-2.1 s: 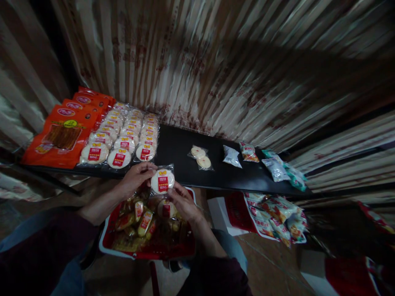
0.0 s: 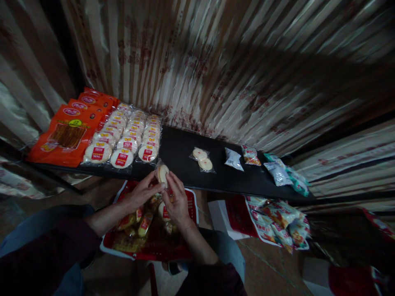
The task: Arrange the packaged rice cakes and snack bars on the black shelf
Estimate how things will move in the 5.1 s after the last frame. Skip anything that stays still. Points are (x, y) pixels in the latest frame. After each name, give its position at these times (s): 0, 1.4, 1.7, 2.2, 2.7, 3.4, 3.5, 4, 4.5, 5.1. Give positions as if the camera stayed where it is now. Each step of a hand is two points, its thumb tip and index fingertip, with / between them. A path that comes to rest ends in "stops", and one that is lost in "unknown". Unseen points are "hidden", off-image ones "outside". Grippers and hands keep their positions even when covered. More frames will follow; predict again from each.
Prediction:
round white rice cake packet with red label: (163, 174) (168, 175) (163, 175) (157, 167) (148, 160) stops
left hand: (165, 184)/(167, 173) (157, 183)/(160, 173) (152, 181)/(155, 173) (145, 175)/(149, 168) (139, 173)/(143, 162) (140, 172)/(144, 158) (141, 173)/(148, 159) (152, 177)/(151, 159) (151, 177)/(152, 159) (154, 178)/(152, 160)
right hand: (165, 191)/(166, 175) (174, 184)/(170, 179) (170, 185)/(171, 175) (161, 176)/(163, 168) (155, 168)/(155, 161) (153, 167)/(154, 159) (154, 167)/(154, 159) (162, 149)/(163, 142) (157, 143)/(158, 136) (156, 144)/(157, 136)

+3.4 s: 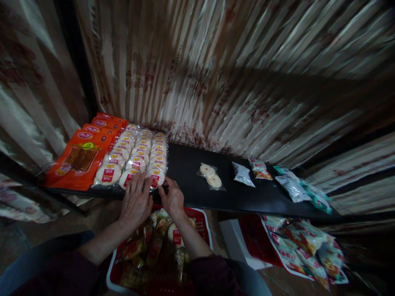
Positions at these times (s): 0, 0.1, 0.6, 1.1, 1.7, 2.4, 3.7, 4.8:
left hand: (149, 196)/(153, 180) (150, 196)/(156, 181) (160, 200)/(160, 181) (159, 200)/(160, 181) (162, 201)/(160, 182) (159, 205)/(158, 185) (155, 197)/(150, 179) (156, 200)/(155, 180)
right hand: (162, 188)/(162, 180) (162, 188)/(162, 180) (170, 170)/(170, 162) (165, 163)/(165, 156) (164, 164)/(164, 156) (162, 186)/(164, 175) (140, 161)/(140, 151) (161, 181)/(165, 168)

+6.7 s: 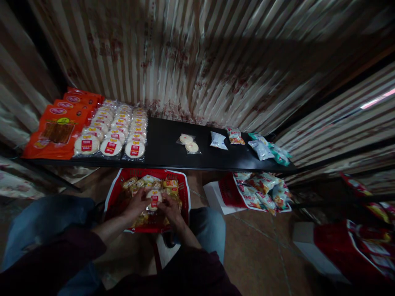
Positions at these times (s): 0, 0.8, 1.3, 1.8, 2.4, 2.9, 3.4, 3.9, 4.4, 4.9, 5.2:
round white rice cake packet with red label: (154, 200) (134, 189) (133, 187) (140, 191) (143, 189) (140, 184) (134, 178) (140, 177) (130, 179) (126, 162) (116, 153)
left hand: (150, 198)/(149, 188) (132, 186)/(134, 180) (132, 185)/(133, 180) (137, 185)/(141, 179) (139, 178)/(141, 179) (135, 173)/(138, 174) (127, 167)/(129, 168) (131, 172)/(136, 173) (124, 167)/(130, 170) (114, 159)/(114, 158) (101, 149)/(101, 147)

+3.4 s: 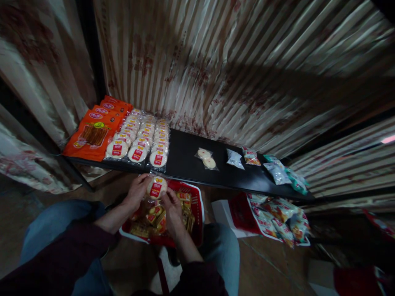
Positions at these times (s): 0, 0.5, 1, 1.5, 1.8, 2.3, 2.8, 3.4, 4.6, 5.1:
round white rice cake packet with red label: (156, 188) (162, 189) (152, 189) (148, 170) (137, 159) (137, 154) (140, 152) (143, 148) stops
left hand: (155, 177)/(155, 178) (158, 183)/(160, 184) (151, 177)/(156, 180) (144, 169)/(142, 167) (132, 157)/(131, 155) (132, 155)/(131, 150) (137, 161)/(139, 150) (144, 162)/(143, 149) (147, 158)/(147, 146) (147, 156)/(148, 143)
right hand: (164, 192)/(161, 188) (162, 200)/(164, 190) (152, 204)/(157, 187) (154, 176)/(157, 166) (145, 170)/(149, 156) (141, 170)/(141, 156) (143, 171)/(141, 156) (153, 156)/(156, 146) (151, 153)/(157, 143) (152, 152)/(158, 142)

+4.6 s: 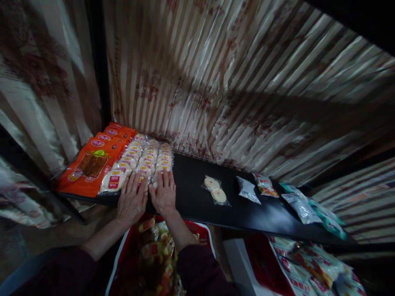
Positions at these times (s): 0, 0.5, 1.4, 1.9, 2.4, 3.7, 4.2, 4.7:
round white rice cake packet with red label: (211, 183) (211, 183) (211, 183) (211, 183) (211, 183) (211, 184) (189, 192) (187, 193)
round white rice cake in clear wrapper: (218, 195) (218, 195) (218, 195) (218, 195) (218, 195) (219, 195) (198, 204) (202, 199)
left hand: (145, 193)/(146, 177) (146, 190)/(147, 174) (150, 188)/(150, 172) (150, 188)/(151, 173) (148, 190)/(150, 175) (183, 218)/(190, 206) (180, 218)/(189, 205) (186, 217)/(191, 205)
right hand: (151, 186)/(158, 172) (151, 184)/(158, 171) (155, 181)/(160, 170) (156, 181)/(161, 169) (155, 184)/(161, 171) (215, 193)/(220, 186) (195, 207)/(198, 195) (200, 206)/(203, 198)

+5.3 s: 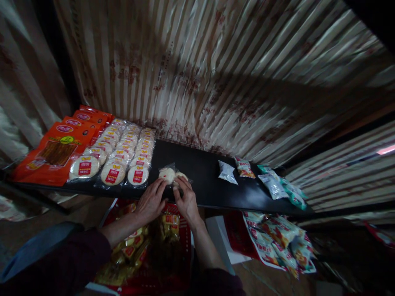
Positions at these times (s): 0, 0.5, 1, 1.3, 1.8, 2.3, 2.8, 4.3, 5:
round white rice cake packet with red label: (167, 175) (163, 173) (166, 182) (166, 194) (166, 186) (169, 182) (169, 183) (162, 181) (163, 183)
left hand: (164, 198)/(167, 182) (156, 183)/(157, 173) (160, 189)/(159, 184) (158, 192)/(159, 186) (160, 189)/(162, 187) (163, 183)/(165, 181) (163, 184)/(162, 185) (160, 185)/(164, 178) (154, 178)/(166, 181)
right hand: (176, 188)/(173, 179) (163, 196)/(160, 182) (176, 185)/(175, 179) (179, 186)/(175, 182) (177, 186)/(175, 186) (176, 188)/(177, 186) (178, 188)/(178, 181) (156, 202)/(164, 183) (168, 195)/(167, 185)

